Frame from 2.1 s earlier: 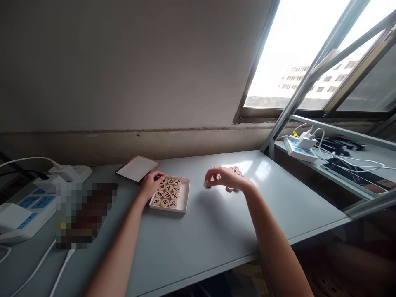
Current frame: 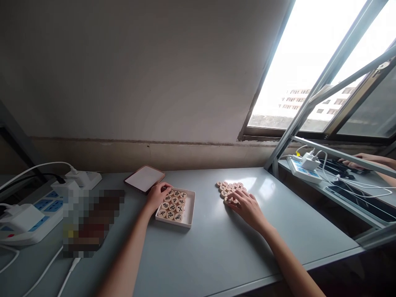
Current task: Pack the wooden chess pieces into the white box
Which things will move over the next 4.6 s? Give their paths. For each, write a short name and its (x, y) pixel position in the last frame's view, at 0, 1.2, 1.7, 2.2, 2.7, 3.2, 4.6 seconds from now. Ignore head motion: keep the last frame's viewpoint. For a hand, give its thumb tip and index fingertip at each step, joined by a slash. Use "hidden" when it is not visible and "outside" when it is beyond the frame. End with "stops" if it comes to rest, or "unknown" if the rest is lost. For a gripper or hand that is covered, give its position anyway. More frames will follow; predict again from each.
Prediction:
round wooden chess piece: (183, 196) (206, 183) (210, 183) (214, 184) stops
round wooden chess piece: hidden (181, 199) (181, 199) (182, 199) (183, 199) (208, 187) hidden
right hand: (229, 201)/(229, 201) (205, 183)/(205, 181) (204, 188)/(200, 183) (185, 203)/(180, 199) (183, 202)/(181, 197) (208, 187)/(208, 187) (217, 187)/(219, 189)

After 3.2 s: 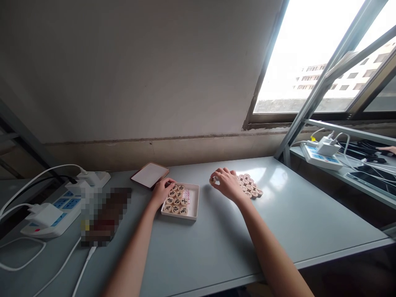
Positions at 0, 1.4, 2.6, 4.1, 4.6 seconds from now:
white square box: (181, 202) (181, 202) (181, 202) (181, 202) (182, 216)
round wooden chess piece: (183, 210) (183, 210) (212, 186) hidden hidden
round wooden chess piece: hidden (180, 189) (180, 189) (209, 187) hidden
left hand: (174, 183)/(175, 184) (173, 184)/(175, 184) (174, 183)/(175, 184) (174, 184)/(175, 184) (179, 192)/(181, 192)
right hand: (212, 181)/(212, 181) (222, 180)/(224, 182) (212, 190)/(214, 186) (210, 194)/(208, 192) (199, 195)/(193, 190)

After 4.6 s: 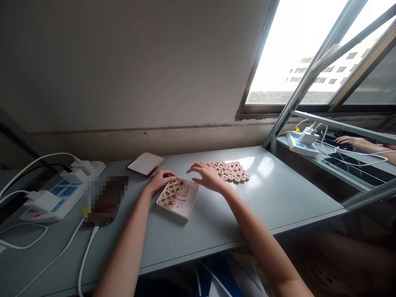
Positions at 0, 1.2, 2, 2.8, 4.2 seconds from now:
right hand: (194, 179)/(188, 175) (209, 165)/(207, 166) (181, 192)/(177, 186) (182, 195)/(177, 190) (176, 206)/(171, 202)

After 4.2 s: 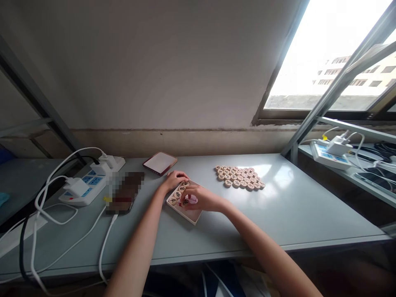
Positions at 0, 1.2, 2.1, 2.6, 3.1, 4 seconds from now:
round wooden chess piece: hidden (185, 185) (186, 190) (198, 176) (211, 170) (213, 169)
round wooden chess piece: hidden (181, 192) (181, 192) (181, 192) (181, 192) (189, 190)
right hand: (187, 206)/(182, 201) (213, 179)/(208, 179) (191, 195)/(186, 190) (198, 179)/(197, 175) (211, 174)/(209, 171) (190, 193)/(186, 190)

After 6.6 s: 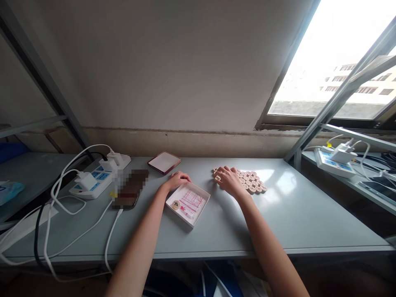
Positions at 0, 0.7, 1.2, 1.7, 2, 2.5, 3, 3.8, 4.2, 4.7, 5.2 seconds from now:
white square box: (188, 205) (187, 205) (188, 204) (188, 204) (186, 205) (187, 205) (185, 190) (186, 193) (186, 199) stops
folded red-printed chessboard sheet: (190, 203) (190, 203) (190, 203) (190, 203) (186, 201) (193, 199) (212, 194) (214, 206) (201, 191) (189, 199) (188, 197)
round wooden chess piece: (176, 205) (179, 205) (215, 182) (218, 184) (218, 184) (218, 184) hidden hidden hidden hidden hidden
left hand: (187, 182)/(190, 185) (185, 183)/(189, 185) (187, 183)/(189, 185) (187, 183)/(189, 185) (188, 182)/(190, 185) (188, 182)/(190, 184) (176, 176)/(182, 175) (188, 176)/(184, 177) (191, 169)/(187, 176) (194, 185)/(189, 184) (190, 185)/(189, 181)
right hand: (217, 178)/(215, 178) (181, 211)/(176, 211) (213, 182)/(211, 183) (212, 182)/(209, 182) (191, 197)/(184, 193) (194, 194)/(192, 191) (218, 189)/(210, 182) (213, 199)/(212, 196) (206, 185)/(206, 185) (195, 189)/(190, 182) (196, 193)/(190, 183)

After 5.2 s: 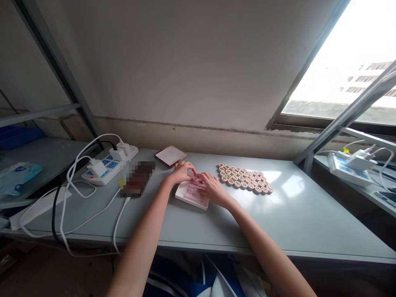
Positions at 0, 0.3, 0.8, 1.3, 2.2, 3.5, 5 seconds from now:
white square box: (192, 194) (192, 194) (192, 194) (200, 195) (210, 202) stops
folded red-printed chessboard sheet: (196, 191) (195, 193) (210, 202) stops
round wooden chess piece: hidden hidden (225, 177) (220, 173) (200, 186) stops
left hand: (196, 180)/(195, 176) (195, 180)/(194, 175) (192, 173)/(191, 170) (200, 177)/(196, 179) (205, 178)/(204, 183) (204, 185)/(204, 183) (209, 189)/(205, 178)
right hand: (202, 188)/(196, 178) (199, 188)/(196, 188) (225, 179)/(224, 178) (218, 176)/(218, 176) (217, 175)/(215, 173) (208, 189)/(207, 184) (217, 176)/(218, 176)

